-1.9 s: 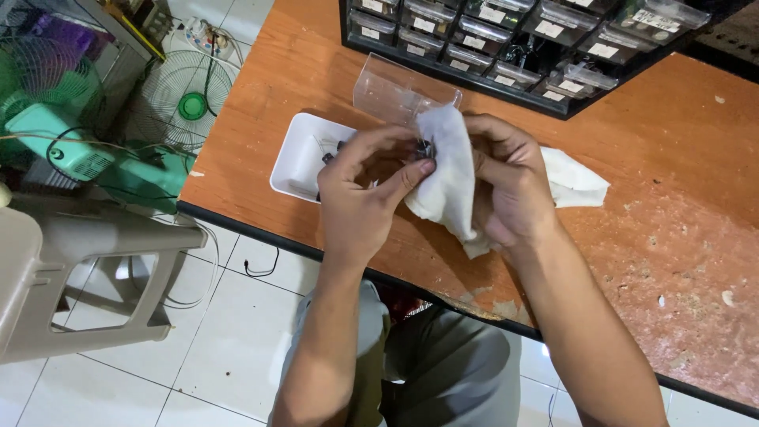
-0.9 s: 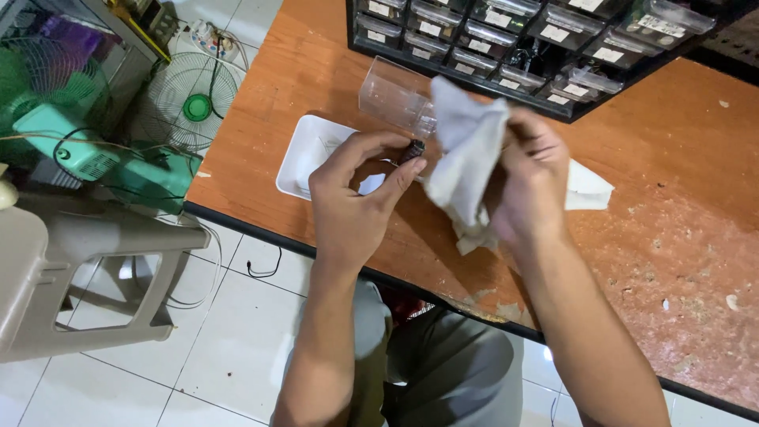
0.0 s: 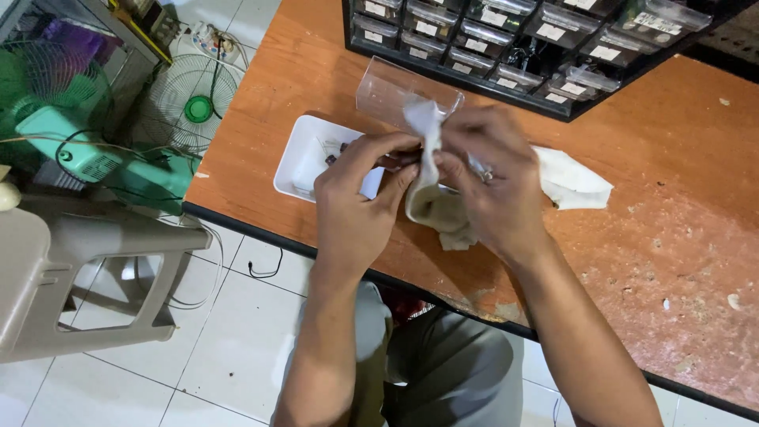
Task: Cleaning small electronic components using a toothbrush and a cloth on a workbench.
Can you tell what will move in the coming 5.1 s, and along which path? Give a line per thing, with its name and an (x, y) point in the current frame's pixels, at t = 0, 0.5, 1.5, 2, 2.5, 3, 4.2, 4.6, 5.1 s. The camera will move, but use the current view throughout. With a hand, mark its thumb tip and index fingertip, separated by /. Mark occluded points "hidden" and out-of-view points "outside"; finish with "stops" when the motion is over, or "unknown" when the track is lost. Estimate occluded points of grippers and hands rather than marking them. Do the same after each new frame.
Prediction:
white wiping cloth: (434, 184) (447, 205) (449, 201) (446, 201) (436, 200) (444, 201) (451, 219) (461, 204) (454, 223)
black capacitor: (410, 157) (418, 152) (431, 176) (419, 164) (414, 152) hidden (421, 148) (434, 79) (403, 119)
left hand: (418, 159)/(414, 137) (434, 161)/(424, 140) (444, 180)/(439, 174) (426, 171)/(420, 150) (419, 162)/(405, 120) (420, 156)/(425, 129) (416, 156)/(421, 133) (332, 168)/(359, 149) (357, 198)/(370, 188)
right hand: (436, 149)/(436, 143) (435, 163)/(430, 178) (454, 166)/(444, 163) (443, 162)/(438, 150) (420, 163)/(427, 142) (429, 151)/(435, 135) (442, 146)/(438, 133) (458, 125)/(458, 96) (439, 182)/(435, 174)

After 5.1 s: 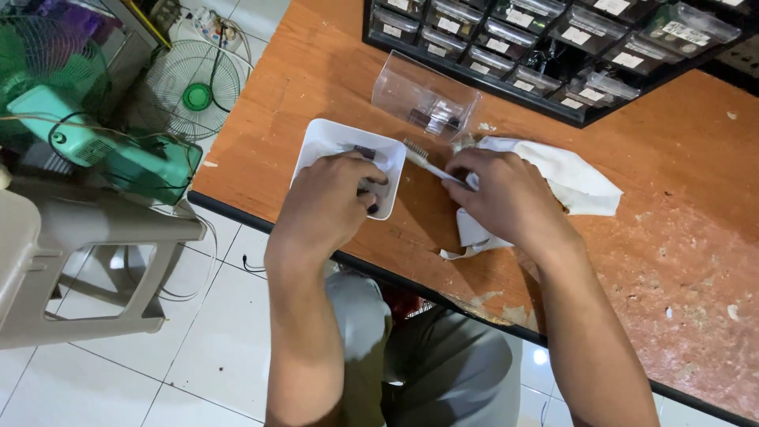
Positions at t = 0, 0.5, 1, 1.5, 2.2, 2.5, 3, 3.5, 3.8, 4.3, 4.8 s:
white wiping cloth: (477, 225) (473, 221) (474, 223) (460, 211) stops
white toothbrush: (444, 174) (439, 157) (439, 158) (463, 141) (439, 155) (438, 157) (462, 122) (439, 159) (442, 156) (447, 150) (437, 159)
white plastic tray: (349, 160) (357, 166) (360, 170) (375, 178) stops
dark blue capacitor: (370, 205) (376, 197) (382, 190) (401, 116) (389, 121) (388, 117) (381, 116) (406, 125) (399, 123) (386, 119) (387, 129)
left hand: (369, 195)/(382, 186) (364, 202)/(382, 193) (385, 206)/(391, 194) (388, 125)/(390, 96) (379, 130)/(380, 106) (384, 128)/(379, 99) (373, 126)/(366, 99) (412, 134)/(400, 115) (402, 130)/(396, 114) (388, 127)/(385, 110) (390, 128)/(392, 117)
right hand: (452, 183)/(447, 174) (445, 167)/(439, 157) (449, 169)/(441, 160) (464, 158)/(451, 151) (445, 165)/(441, 157) (446, 165)/(437, 157) (462, 143)/(452, 135) (443, 165)/(436, 154) (454, 165)/(445, 155) (446, 165)/(441, 153) (440, 170)/(435, 160)

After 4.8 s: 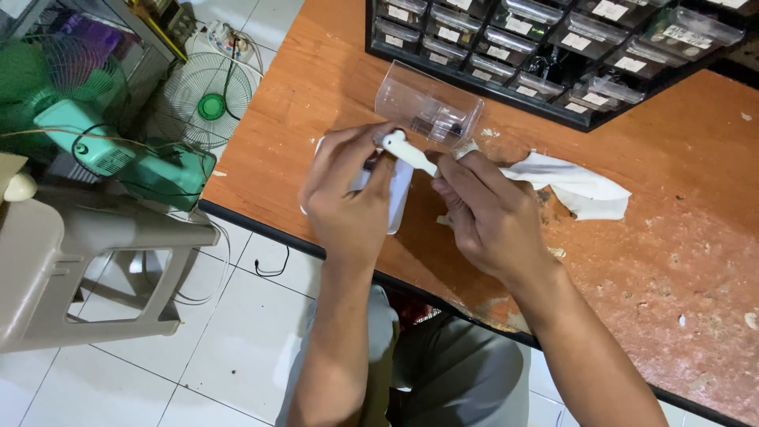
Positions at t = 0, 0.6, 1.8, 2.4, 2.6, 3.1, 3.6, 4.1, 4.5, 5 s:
white toothbrush: (429, 167) (432, 168) (439, 165) (443, 167) (446, 165) (441, 172) (441, 171) (451, 167) (440, 182) (452, 154)
dark blue capacitor: (382, 139) hidden (367, 134) (371, 131) (392, 141) (388, 137) (385, 138) (365, 134) (388, 138) (396, 144)
left hand: (389, 137)/(389, 126) (392, 142)/(389, 132) (374, 140)/(367, 126) (372, 138)/(365, 116) (397, 146)/(390, 121) (392, 142)/(390, 116) (373, 137)/(381, 119) (348, 133)/(365, 132) (374, 138)/(384, 135) (385, 139)/(395, 132)
right hand: (438, 176)/(433, 167) (455, 173)/(445, 170) (447, 171)/(441, 164) (451, 176)/(436, 167) (452, 173)/(439, 163) (452, 177)/(439, 171) (444, 179)/(437, 171) (456, 177)/(443, 171) (446, 183)/(438, 181) (460, 165)/(446, 168)

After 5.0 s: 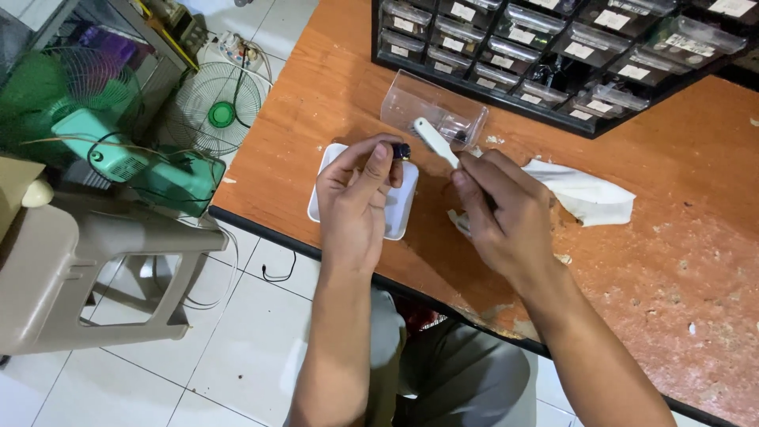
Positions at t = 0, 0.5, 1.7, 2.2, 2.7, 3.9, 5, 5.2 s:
white wiping cloth: (459, 222) (459, 222) (459, 222) (459, 222) (459, 222) (491, 198) (451, 206) (458, 200)
white toothbrush: (453, 160) (445, 170) (456, 167) (440, 174) (471, 151) (502, 239) stops
dark blue capacitor: (398, 151) (402, 146) (406, 147) (384, 138) (411, 146) (470, 195) (432, 184) (407, 171)
left hand: (387, 146)/(397, 139) (400, 148)/(400, 134) (408, 155)/(398, 135) (394, 149)/(378, 127) (426, 152)/(391, 138) (475, 209)/(477, 174) (434, 196)/(431, 164) (412, 185)/(408, 157)
right hand: (461, 171)/(448, 174) (453, 174)/(441, 174) (463, 176)/(442, 170) (447, 178)/(428, 184) (467, 168)/(463, 165) (499, 151)/(537, 128) (470, 179)/(469, 163) (506, 184)/(507, 193)

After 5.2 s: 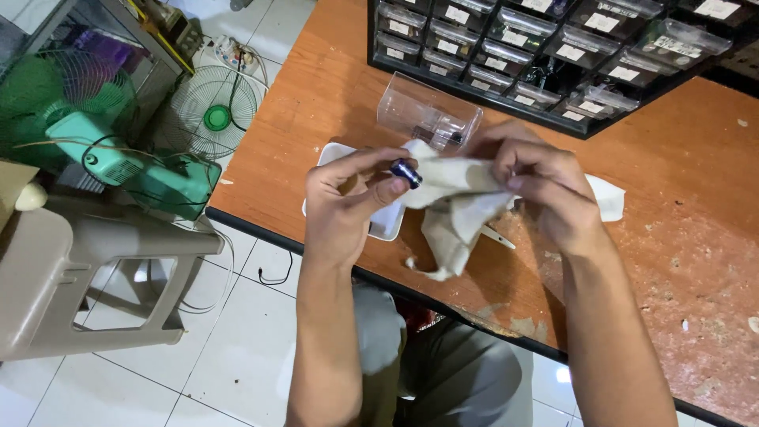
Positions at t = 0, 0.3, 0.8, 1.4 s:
white wiping cloth: (457, 199) (447, 216) (452, 211) (453, 214)
dark blue capacitor: (406, 172) (411, 166) (434, 164) (438, 162)
left hand: (411, 186)/(407, 158) (416, 176)/(411, 151) (440, 174)/(430, 149) (443, 166)/(430, 153)
right hand: (503, 185)/(504, 193) (448, 207)/(455, 186) (460, 181)/(459, 162) (464, 161)/(469, 165)

